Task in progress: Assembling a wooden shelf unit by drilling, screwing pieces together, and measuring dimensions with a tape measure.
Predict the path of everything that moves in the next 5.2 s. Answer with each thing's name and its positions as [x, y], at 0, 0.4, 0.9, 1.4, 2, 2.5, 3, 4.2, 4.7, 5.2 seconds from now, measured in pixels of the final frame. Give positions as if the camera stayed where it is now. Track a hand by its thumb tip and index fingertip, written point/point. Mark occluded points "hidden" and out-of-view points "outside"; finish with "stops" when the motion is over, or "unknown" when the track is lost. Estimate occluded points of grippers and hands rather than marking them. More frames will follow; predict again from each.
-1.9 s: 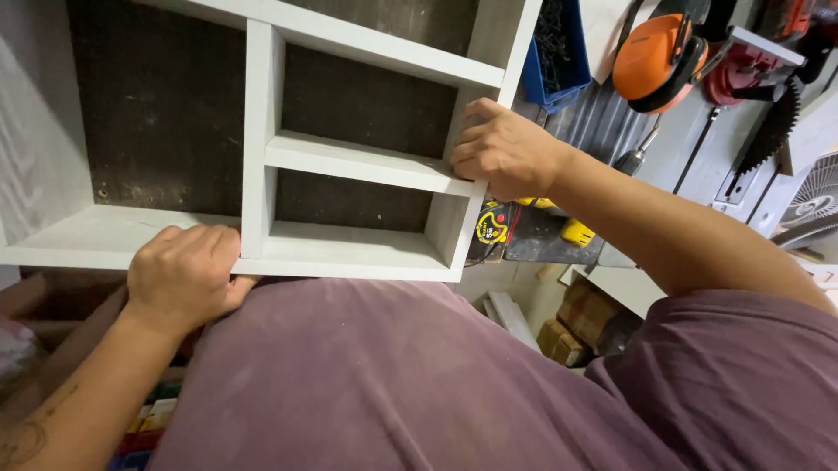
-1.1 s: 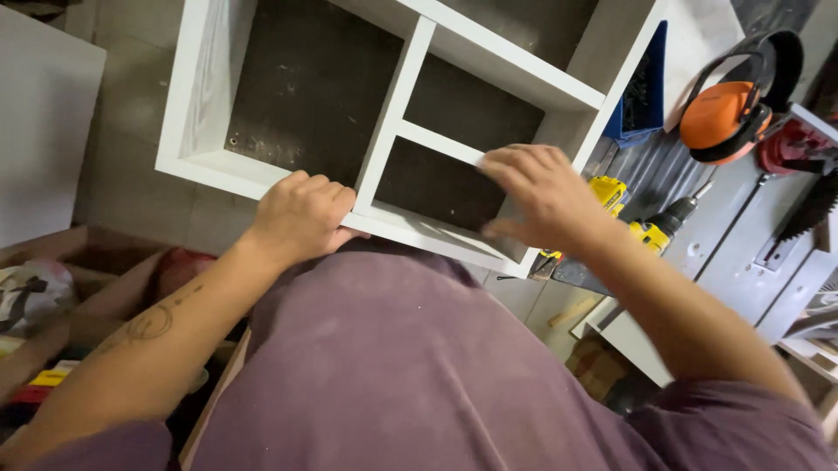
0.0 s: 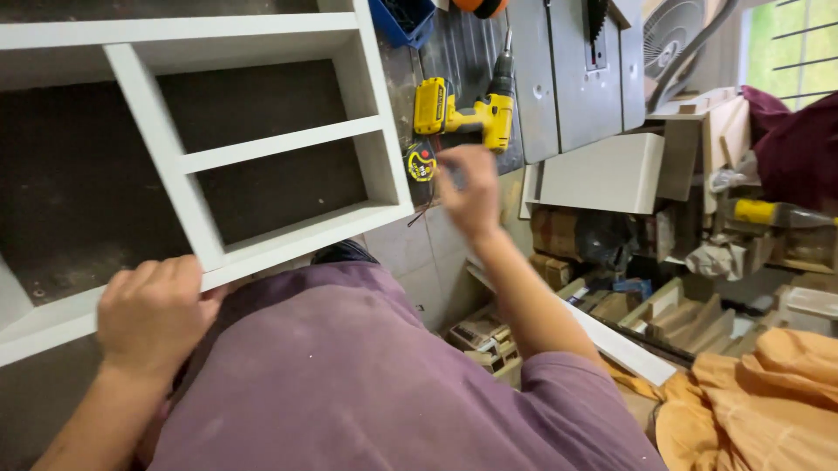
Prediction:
yellow cordless drill: [487, 115] [487, 115] [488, 121] [509, 223] [377, 440] outside outside [330, 322] [331, 311] [326, 330]
black screw: hidden hidden hidden hidden hidden [411, 413] outside [230, 262] [226, 260] [229, 267]
left hand: [238, 275]/[185, 290] [404, 207]/[387, 190] [476, 119]/[479, 98] [483, 261]/[477, 199] [389, 424]/[390, 417] outside/[369, 445] outside [338, 318]/[332, 324] [331, 316]/[332, 322] [308, 339]/[314, 334]
right hand: [438, 168]/[439, 158] [508, 104]/[519, 101] [520, 40]/[518, 36] [396, 1]/outside [431, 15]/[419, 18] [399, 402]/[391, 397] outside [240, 256]/[245, 268] [233, 252]/[237, 266] [234, 260]/[239, 269]

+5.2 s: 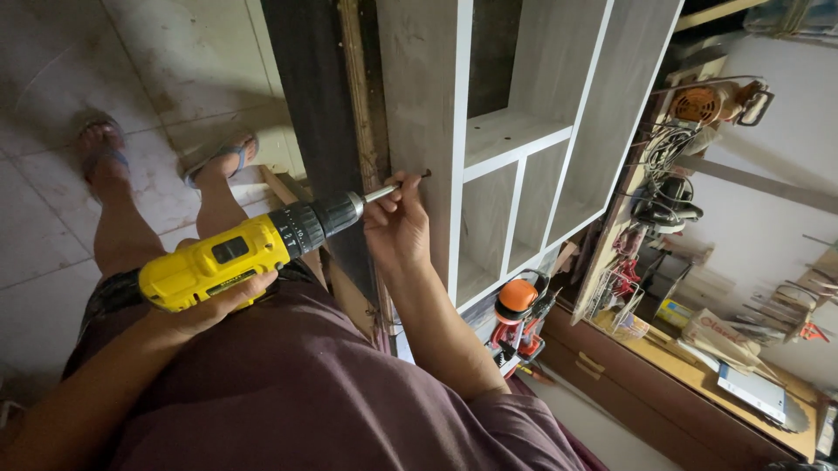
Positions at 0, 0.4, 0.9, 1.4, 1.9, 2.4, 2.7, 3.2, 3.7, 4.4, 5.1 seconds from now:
yellow cordless drill: [242, 253] [250, 248] [253, 244] [247, 240] [239, 246] [244, 252] [243, 257] [238, 270] [247, 264] [251, 254] [226, 272]
black screw: [420, 177] [420, 175] [420, 175] [423, 177] [423, 177] [423, 176] [424, 178] [416, 195] [422, 189] stops
left hand: [218, 229]/[230, 237] [208, 234]/[227, 236] [209, 242]/[231, 242] [254, 250]/[251, 247] [235, 244]/[250, 224] [214, 250]/[251, 261] [152, 258]/[141, 296] [252, 287]/[260, 271] [269, 279]/[261, 265] [279, 264]/[270, 260] [220, 289]/[258, 298]
right hand: [416, 177]/[398, 177] [422, 176]/[404, 173] [417, 202]/[392, 202] [468, 170]/[466, 168] [465, 156]/[474, 181] [456, 156]/[471, 182] [444, 160]/[468, 182] [449, 156]/[465, 181] [444, 156]/[467, 182] [456, 164]/[469, 185] [465, 165]/[464, 183]

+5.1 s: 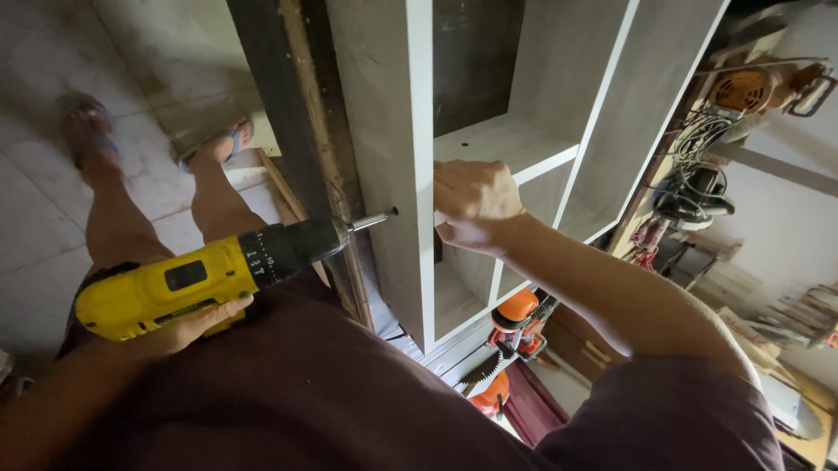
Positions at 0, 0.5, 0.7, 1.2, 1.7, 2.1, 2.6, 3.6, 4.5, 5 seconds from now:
yellow cordless drill: [203, 276] [202, 270] [196, 267] [146, 270] [122, 264] [111, 264] [164, 282] [177, 293] [108, 318] [310, 338]
black screw: [394, 212] [393, 201] [394, 202] [372, 199] [349, 195] [312, 178] [364, 263] [424, 364] stops
left hand: [198, 292]/[237, 304] [203, 283]/[211, 268] [211, 284]/[213, 259] [192, 283]/[178, 296] [166, 286]/[166, 282] [177, 285]/[176, 279] [213, 299]/[203, 307] [231, 305]/[209, 330] [159, 319]/[135, 327] unknown
right hand: [445, 189]/[443, 209] [450, 187]/[445, 207] [449, 187]/[447, 206] [435, 185]/[422, 190] [424, 186]/[417, 189] [418, 209]/[421, 196] [415, 263]/[426, 204] [407, 258]/[419, 197] [356, 224]/[346, 216] [384, 343]/[387, 338]

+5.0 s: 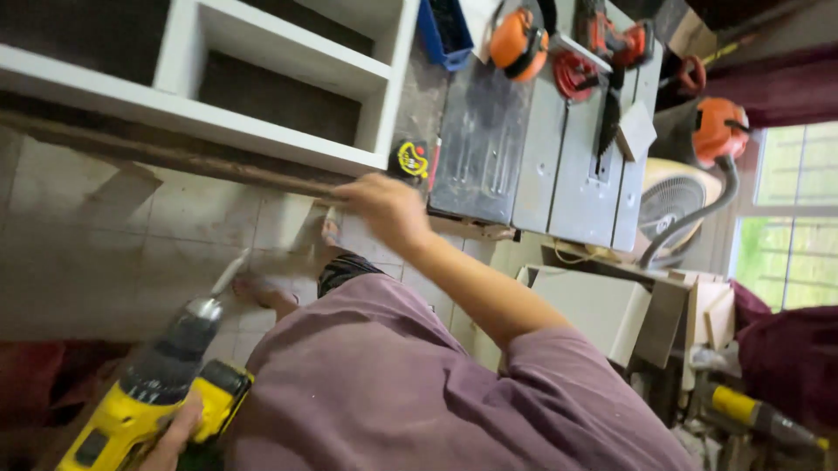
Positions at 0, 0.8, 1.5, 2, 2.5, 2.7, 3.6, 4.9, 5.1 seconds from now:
yellow cordless drill: [312, 251] [478, 149] [472, 138] stops
red and black cordless drill: [610, 34] [610, 34] [597, 28] [644, 16] [451, 191] [306, 266] [233, 268] [221, 252] [218, 251]
right hand: [346, 201]/[339, 195] [562, 107]/[572, 101] [577, 24]/[597, 20] outside [498, 238]/[454, 196] [353, 245]/[326, 204] [213, 68]/[219, 59] [190, 76]/[202, 68] [187, 66]/[200, 63]

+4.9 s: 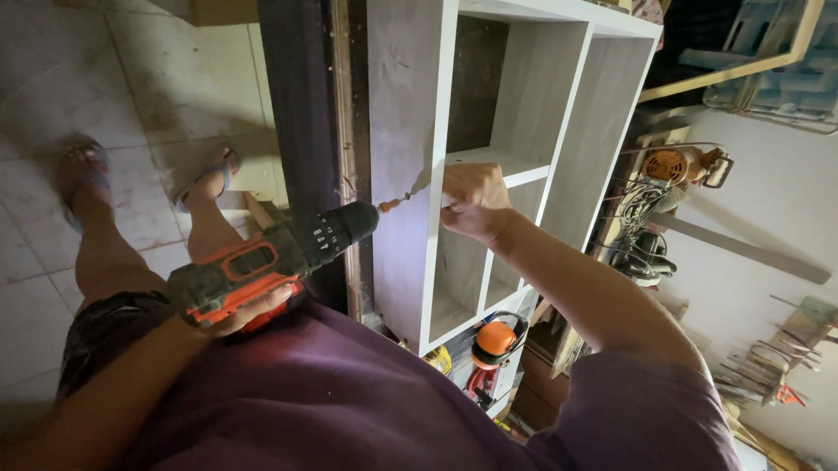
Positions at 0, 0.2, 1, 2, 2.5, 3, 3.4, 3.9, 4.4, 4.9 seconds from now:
yellow cordless drill: [439, 358] [439, 358] [439, 358] [439, 358] [439, 358] [439, 358] [439, 358] [433, 370] [443, 440] outside
red and black cordless drill: [268, 262] [270, 259] [270, 253] [266, 246] [95, 301] outside outside [409, 431] stops
black screw: [390, 402] [390, 402] [390, 402] [390, 402] [390, 402] [390, 402] [390, 402] [390, 402] [385, 411] [376, 427]
left hand: [229, 199]/[314, 275] [236, 212]/[320, 268] [275, 272]/[311, 259] [273, 274]/[277, 261] [145, 333]/[138, 306] outside/[332, 459] [349, 439]/[354, 408] [398, 391]/[389, 357] [385, 451]/[392, 436] [290, 470]/outside
right hand: [435, 187]/[454, 208] [443, 186]/[457, 206] [425, 189]/[447, 213] [438, 192]/[444, 209] [436, 252]/[454, 226] outside/[394, 457] outside [430, 412]/[418, 422] [399, 418]/[417, 416] [395, 401]/[403, 390]

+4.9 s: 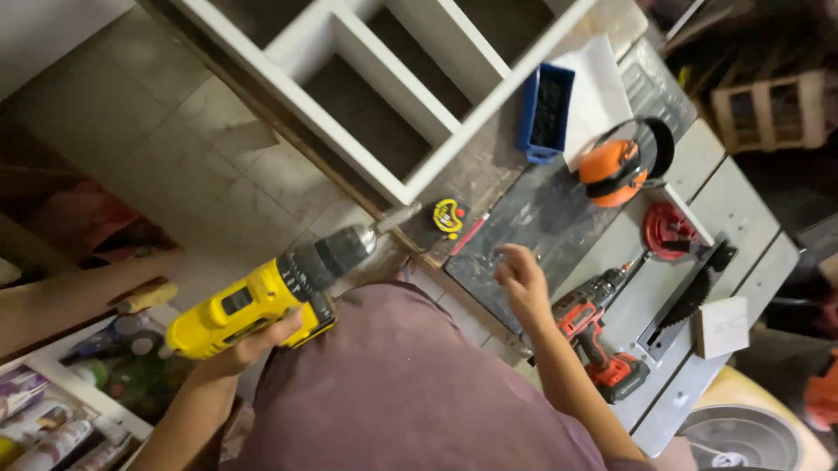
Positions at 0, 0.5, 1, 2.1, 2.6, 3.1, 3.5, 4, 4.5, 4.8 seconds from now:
yellow cordless drill: [262, 298] [83, 336] [28, 300] [50, 301] [144, 309] [222, 226] [245, 224] [246, 224] [181, 209] [182, 209]
black screw: [391, 260] [221, 226] [169, 151] [204, 172] [228, 173] [265, 96] [274, 93] [278, 94] [270, 91] [264, 93]
left hand: [307, 303]/[301, 285] [151, 345]/[133, 326] [114, 304]/[85, 323] [87, 362]/[131, 301] [197, 304]/[182, 300] [255, 259]/[255, 251] [281, 255]/[277, 244] [291, 241]/[288, 230] [235, 212]/[231, 216] [233, 219]/[242, 241]
right hand: [500, 269]/[499, 254] [233, 229]/[233, 225] [180, 151]/[182, 151] [211, 172]/[222, 168] [230, 168]/[232, 166] [265, 105]/[261, 114] [274, 100]/[270, 111] [278, 99]/[272, 109] [276, 96]/[267, 105] [263, 128]/[267, 95]

